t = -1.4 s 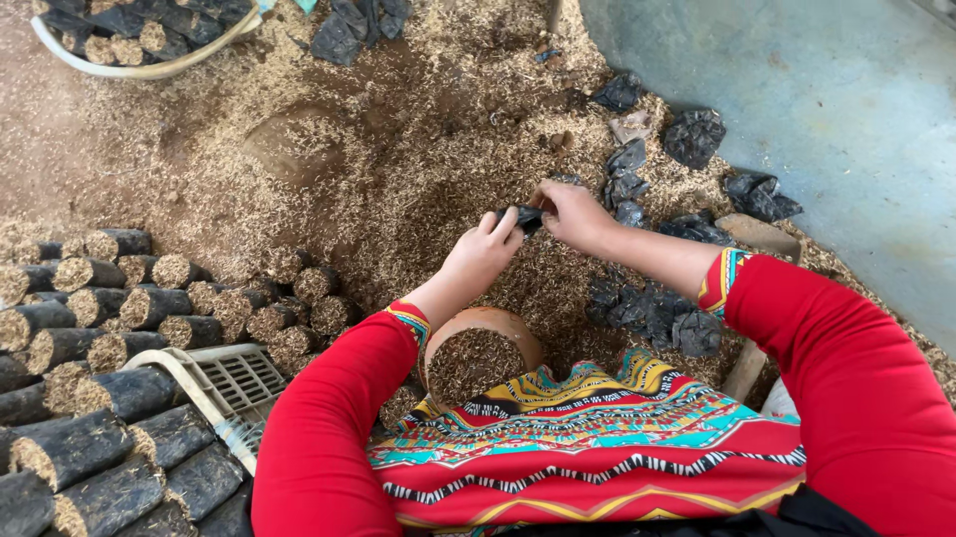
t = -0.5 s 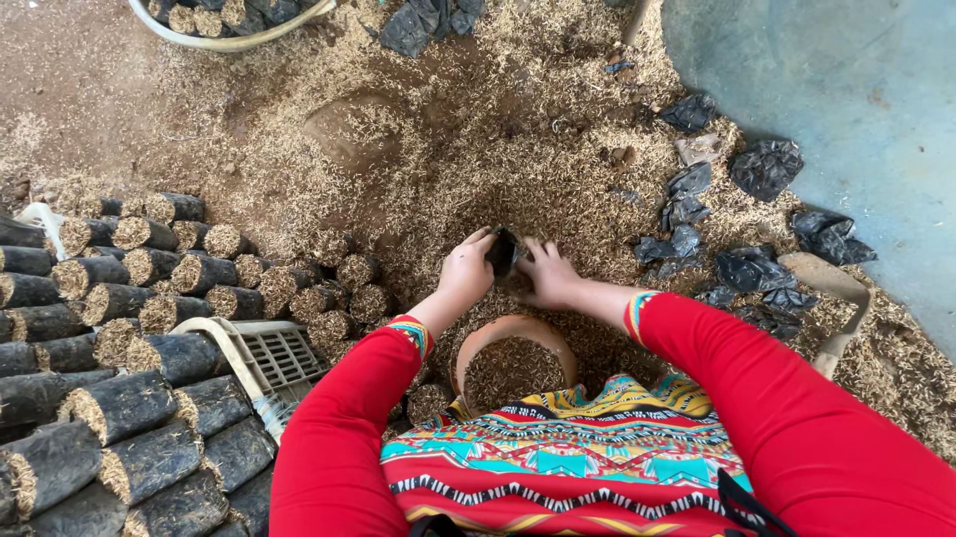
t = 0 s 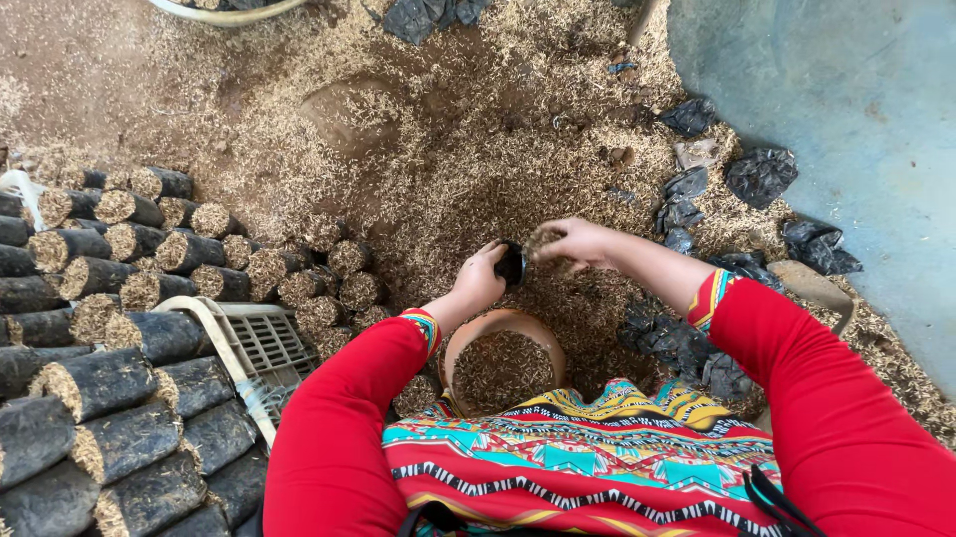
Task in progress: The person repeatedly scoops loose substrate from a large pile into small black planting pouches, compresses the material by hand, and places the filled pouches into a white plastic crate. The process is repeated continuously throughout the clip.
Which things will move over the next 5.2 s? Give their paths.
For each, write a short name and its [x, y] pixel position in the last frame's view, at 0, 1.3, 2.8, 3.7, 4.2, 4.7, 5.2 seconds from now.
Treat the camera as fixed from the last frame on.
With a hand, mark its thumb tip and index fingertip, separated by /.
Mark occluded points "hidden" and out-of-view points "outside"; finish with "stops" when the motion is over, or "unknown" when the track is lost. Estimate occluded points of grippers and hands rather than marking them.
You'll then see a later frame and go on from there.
left hand: [494, 276]/[502, 244] [491, 281]/[507, 265] [491, 268]/[501, 253] [493, 271]/[501, 248] [492, 275]/[503, 258] [492, 270]/[493, 250] [487, 277]/[494, 266]
right hand: [538, 258]/[532, 247] [542, 317]/[535, 277] [593, 294]/[580, 278] [568, 301]/[547, 261] [548, 300]/[540, 287] [508, 288]/[497, 261] [536, 229]/[508, 227]

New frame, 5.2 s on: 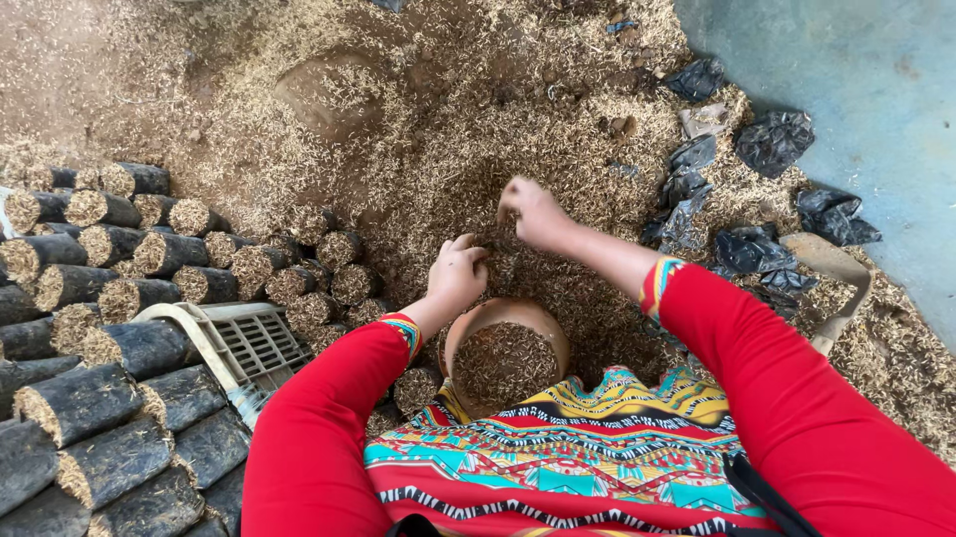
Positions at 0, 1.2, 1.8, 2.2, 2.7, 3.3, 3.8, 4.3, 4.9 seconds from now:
left hand: [477, 266]/[484, 254] [485, 271]/[505, 245] [480, 265]/[500, 242] [484, 270]/[507, 253] [480, 271]/[491, 240] [475, 270]/[486, 243] [477, 263]/[459, 263] [474, 260]/[467, 265] [492, 280]/[483, 293]
right hand: [525, 216]/[496, 214] [550, 263]/[530, 233] [512, 243]/[516, 240] [555, 271]/[532, 252] [504, 282]/[495, 244] [538, 258]/[514, 235] [557, 292]/[536, 277] [498, 279]/[481, 259] [549, 282]/[521, 250]

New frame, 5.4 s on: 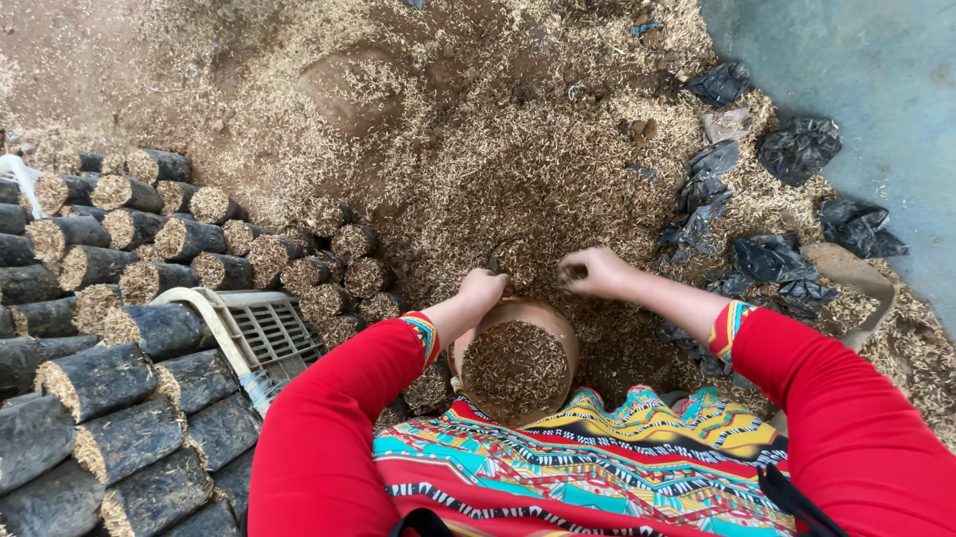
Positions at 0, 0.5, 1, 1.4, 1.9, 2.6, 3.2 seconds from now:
left hand: [504, 277]/[506, 291] [496, 280]/[497, 290] [489, 270]/[491, 281] [501, 280]/[493, 285] [495, 282]/[500, 287] [497, 269]/[483, 267] [503, 260]/[484, 254]
right hand: [567, 288]/[558, 275] [511, 284]/[500, 270] [551, 284]/[535, 254] [555, 270]/[549, 265] [508, 279]/[492, 268] [545, 258]/[526, 260] [567, 291]/[551, 275]

